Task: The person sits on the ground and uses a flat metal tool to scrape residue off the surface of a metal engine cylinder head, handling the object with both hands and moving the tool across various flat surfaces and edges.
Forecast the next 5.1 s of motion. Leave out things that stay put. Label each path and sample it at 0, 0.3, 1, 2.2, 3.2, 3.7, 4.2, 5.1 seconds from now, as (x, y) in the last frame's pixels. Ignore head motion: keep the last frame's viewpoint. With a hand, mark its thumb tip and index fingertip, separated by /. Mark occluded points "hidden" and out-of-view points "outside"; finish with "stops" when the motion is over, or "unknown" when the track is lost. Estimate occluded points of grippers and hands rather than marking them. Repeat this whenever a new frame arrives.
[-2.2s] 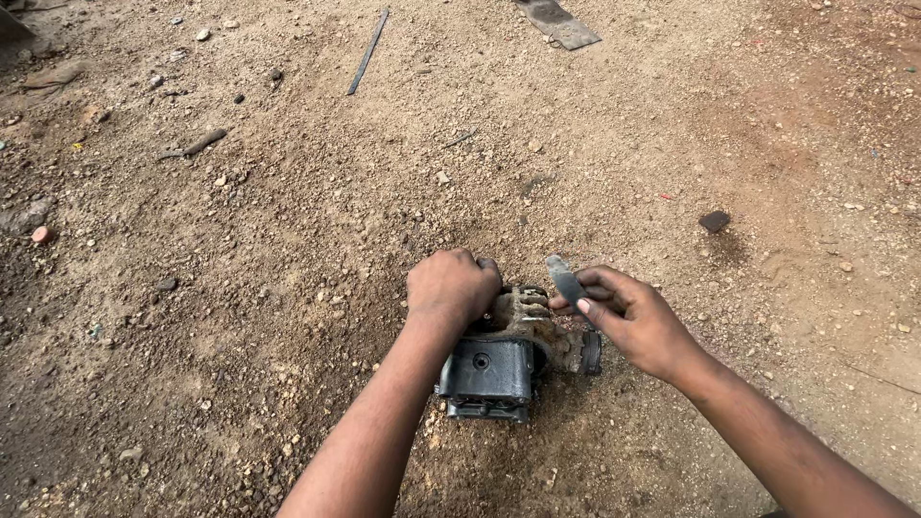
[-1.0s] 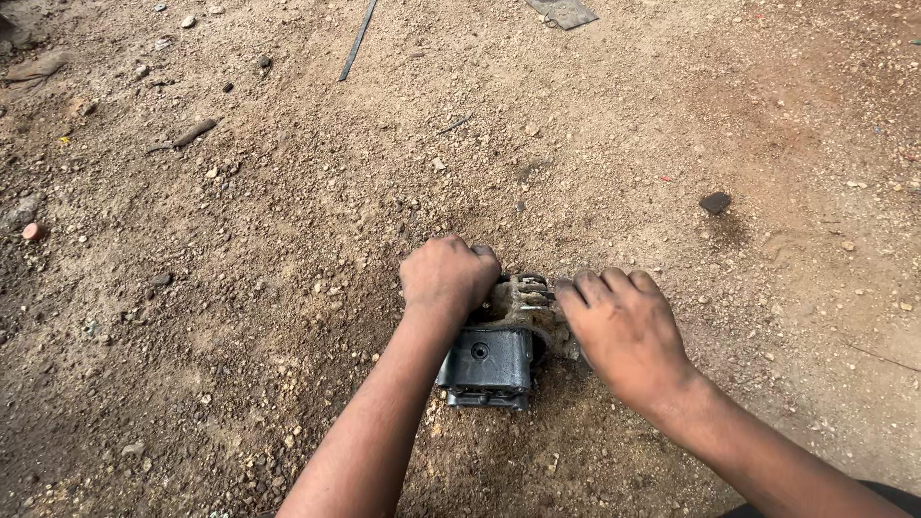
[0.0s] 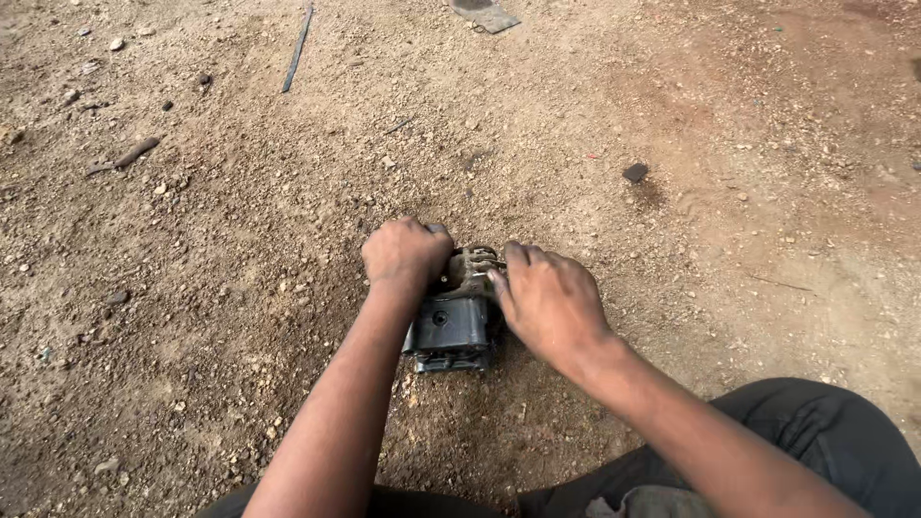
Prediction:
flat metal scraper blade: hidden hidden (514, 261) hidden (511, 229) (519, 227) (527, 224) hidden
right hand: (503, 275)/(516, 256) (535, 274)/(506, 260) (530, 259)/(511, 259) (527, 261)/(506, 255) (526, 239)/(528, 252) (533, 265)/(514, 270) (551, 228)/(545, 238) (527, 264)/(508, 257)

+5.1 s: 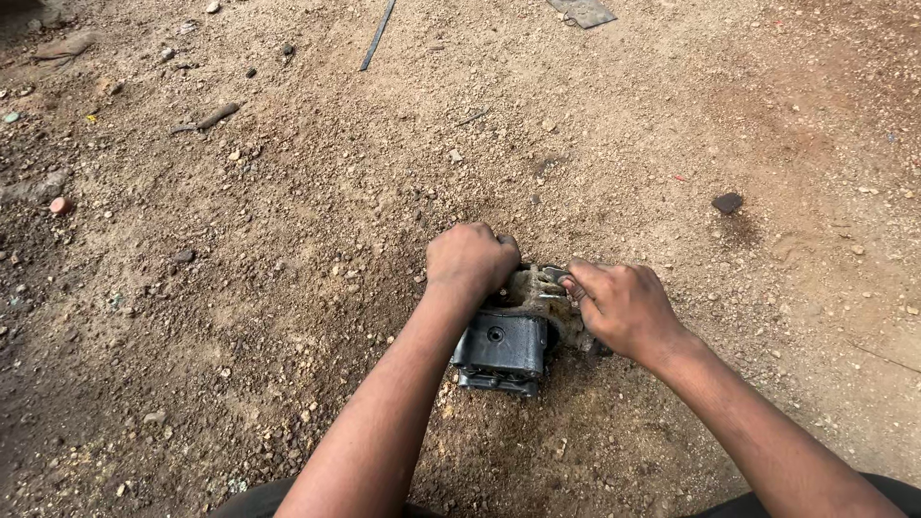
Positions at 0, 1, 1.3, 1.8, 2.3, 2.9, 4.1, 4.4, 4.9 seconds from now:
flat metal scraper blade: hidden (592, 261) (579, 271) (559, 287) (611, 260) hidden (561, 285) (587, 266) (639, 228)
right hand: (595, 286)/(575, 275) (594, 266)/(606, 285) (567, 288)/(580, 304) (555, 277)/(590, 304) (609, 241)/(620, 286) (551, 284)/(579, 296) (554, 280)/(585, 298) (556, 274)/(590, 302) (632, 207)/(636, 257)

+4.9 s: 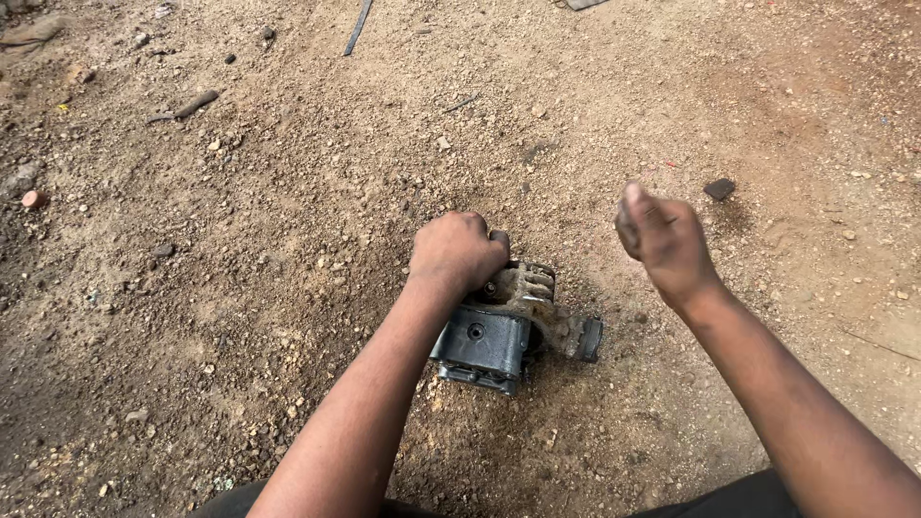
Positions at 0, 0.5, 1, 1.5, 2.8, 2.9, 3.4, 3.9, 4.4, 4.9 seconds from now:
flat metal scraper blade: (627, 219) (564, 278) (552, 272) (546, 277) hidden hidden hidden (611, 212) (559, 266) (587, 252)
left hand: (502, 234)/(472, 264) (504, 233)/(474, 265) (502, 234)/(474, 265) (503, 235)/(475, 265) (491, 222)/(475, 259) (492, 222)/(475, 257) (491, 219)/(475, 260) (485, 219)/(473, 262) (483, 232)/(469, 264) (482, 230)/(470, 266)
right hand: (620, 197)/(625, 248) (567, 275)/(579, 288) (553, 271)/(560, 264) (546, 276)/(555, 271) (573, 271)/(559, 256) (562, 273)/(565, 263) (543, 264)/(577, 273) (612, 188)/(617, 248) (562, 257)/(581, 270) (542, 247)/(566, 268)

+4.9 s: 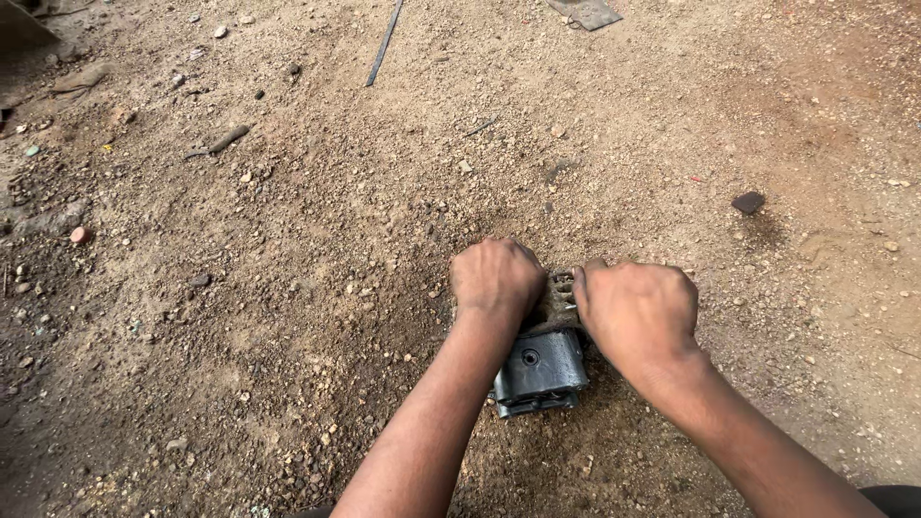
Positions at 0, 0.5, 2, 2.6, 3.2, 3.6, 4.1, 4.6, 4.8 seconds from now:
flat metal scraper blade: (631, 275) (678, 257) (590, 297) hidden hidden hidden (659, 341) (639, 298) (632, 285)
right hand: (580, 269)/(605, 290) (689, 230)/(680, 283) (584, 293)/(602, 303) (612, 287)/(612, 281) (593, 292)/(596, 277) (580, 288)/(601, 293) (674, 299)/(694, 342) (606, 272)/(608, 281) (597, 274)/(598, 272)

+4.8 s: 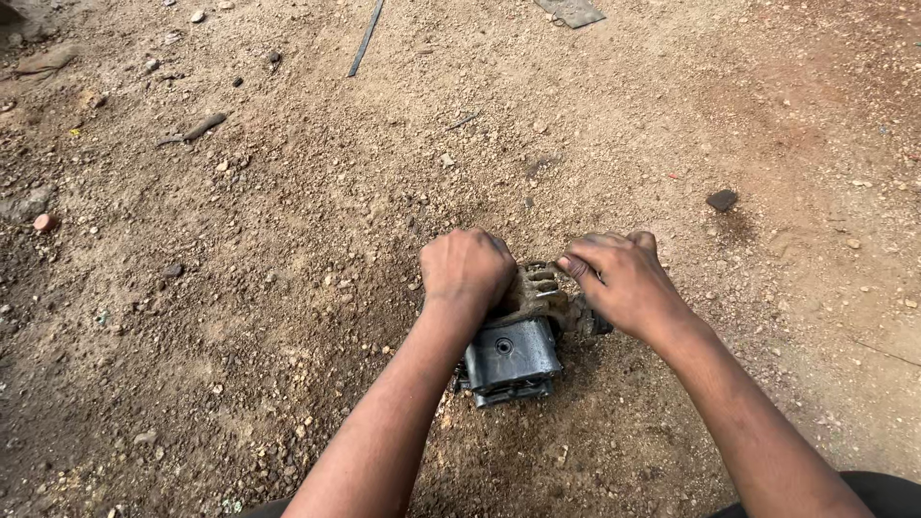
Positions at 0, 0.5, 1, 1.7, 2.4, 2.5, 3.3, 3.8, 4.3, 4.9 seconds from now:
flat metal scraper blade: (600, 277) (591, 253) (620, 261) (665, 272) (651, 247) (641, 227) (562, 238) (550, 242) (561, 242) (573, 240)
right hand: (567, 267)/(568, 265) (571, 281)/(576, 276) (564, 284)/(563, 282) (711, 212)/(717, 199) (653, 259)/(656, 256) (633, 232)/(639, 220) (556, 251)/(553, 230) (543, 257)/(542, 245) (553, 254)/(551, 236) (573, 242)/(569, 237)

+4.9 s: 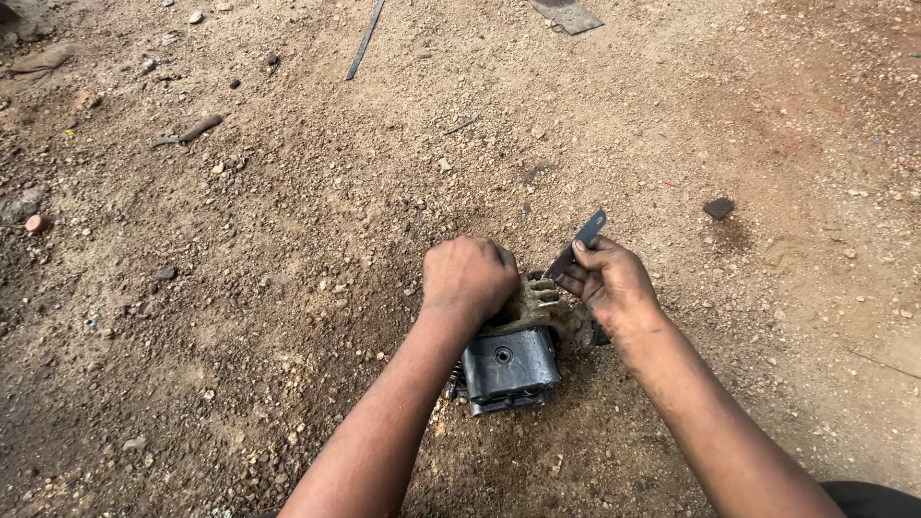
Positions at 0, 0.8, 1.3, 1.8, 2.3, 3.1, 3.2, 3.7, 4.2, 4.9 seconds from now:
flat metal scraper blade: (577, 245) (579, 238) (581, 244) (584, 248) (595, 255) (612, 249) (584, 269) (615, 243) (597, 256) (624, 232)
right hand: (577, 247)/(573, 241) (572, 241)/(566, 216) (562, 252)/(560, 232) (571, 257)/(558, 247) (581, 265)/(583, 262) (589, 258)/(590, 268) (571, 267)/(577, 274) (581, 260)/(581, 268) (587, 260)/(584, 268) (601, 247)/(593, 253)

